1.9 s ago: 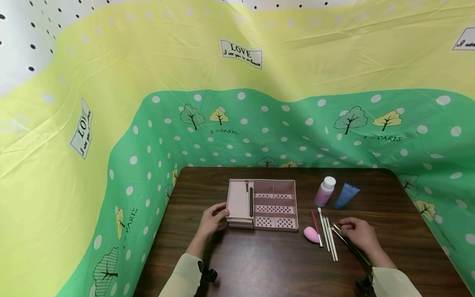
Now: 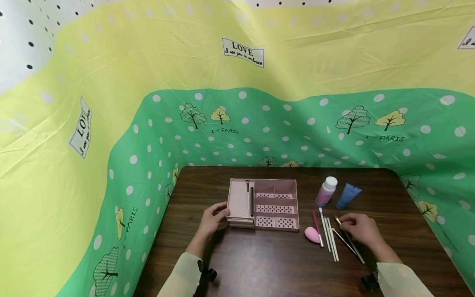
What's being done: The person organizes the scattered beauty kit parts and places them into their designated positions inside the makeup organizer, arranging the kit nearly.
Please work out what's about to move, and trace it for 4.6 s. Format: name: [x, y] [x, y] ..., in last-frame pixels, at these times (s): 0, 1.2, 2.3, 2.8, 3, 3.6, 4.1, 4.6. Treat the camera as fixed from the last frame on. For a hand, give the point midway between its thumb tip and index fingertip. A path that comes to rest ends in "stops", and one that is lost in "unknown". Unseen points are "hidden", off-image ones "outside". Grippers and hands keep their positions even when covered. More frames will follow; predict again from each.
gold-handled makeup brush: [348, 238] [328, 231] [303, 220] [296, 215] [293, 211] [284, 207] [273, 200] [266, 196]
right hand: [350, 225] [331, 214] [309, 200] [303, 195] [299, 193] [291, 188] [280, 183] [273, 181]

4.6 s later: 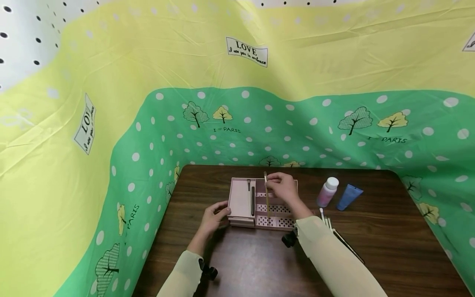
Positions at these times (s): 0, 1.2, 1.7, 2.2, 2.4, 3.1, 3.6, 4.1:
gold-handled makeup brush: [267, 196] [251, 193] [247, 195] stops
right hand: [274, 180] [259, 178] [255, 181] stops

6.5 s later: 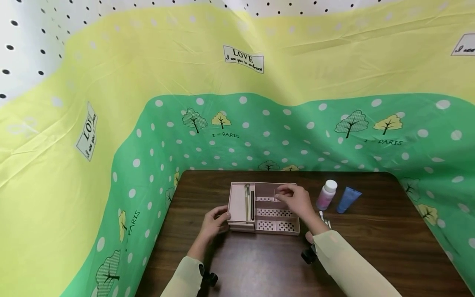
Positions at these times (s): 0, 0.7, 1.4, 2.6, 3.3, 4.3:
right hand: [284, 193] [301, 196] [310, 202] [325, 211] [333, 219] [340, 228]

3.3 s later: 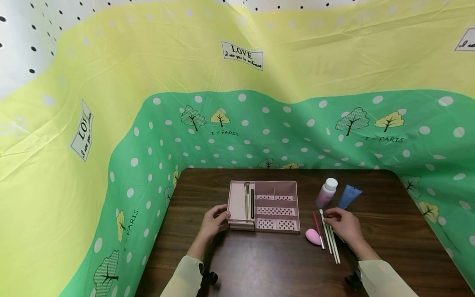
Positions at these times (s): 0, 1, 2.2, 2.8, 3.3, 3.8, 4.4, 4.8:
black-handled makeup brush: hidden hidden [352, 250] [353, 250] [353, 249] [352, 246] [345, 241] [337, 234]
right hand: [334, 217] [340, 227] [345, 231] [347, 236] [351, 238] [350, 234] [345, 227] [339, 222]

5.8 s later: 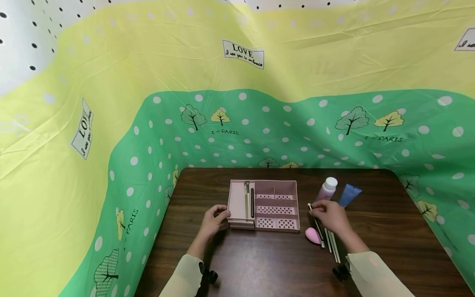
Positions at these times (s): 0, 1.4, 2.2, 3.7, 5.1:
black-handled makeup brush: [317, 225] [291, 208] [274, 204] [251, 201] [243, 203]
right hand: [320, 210] [298, 193] [282, 190] [258, 188] [249, 192]

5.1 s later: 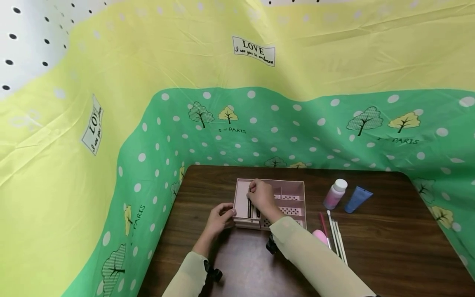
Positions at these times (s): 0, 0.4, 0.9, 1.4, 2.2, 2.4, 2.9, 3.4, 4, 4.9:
right hand: [256, 191] [257, 192] [258, 192] [263, 192] [273, 193] [278, 194] [290, 194] [301, 196] [314, 201] [333, 215]

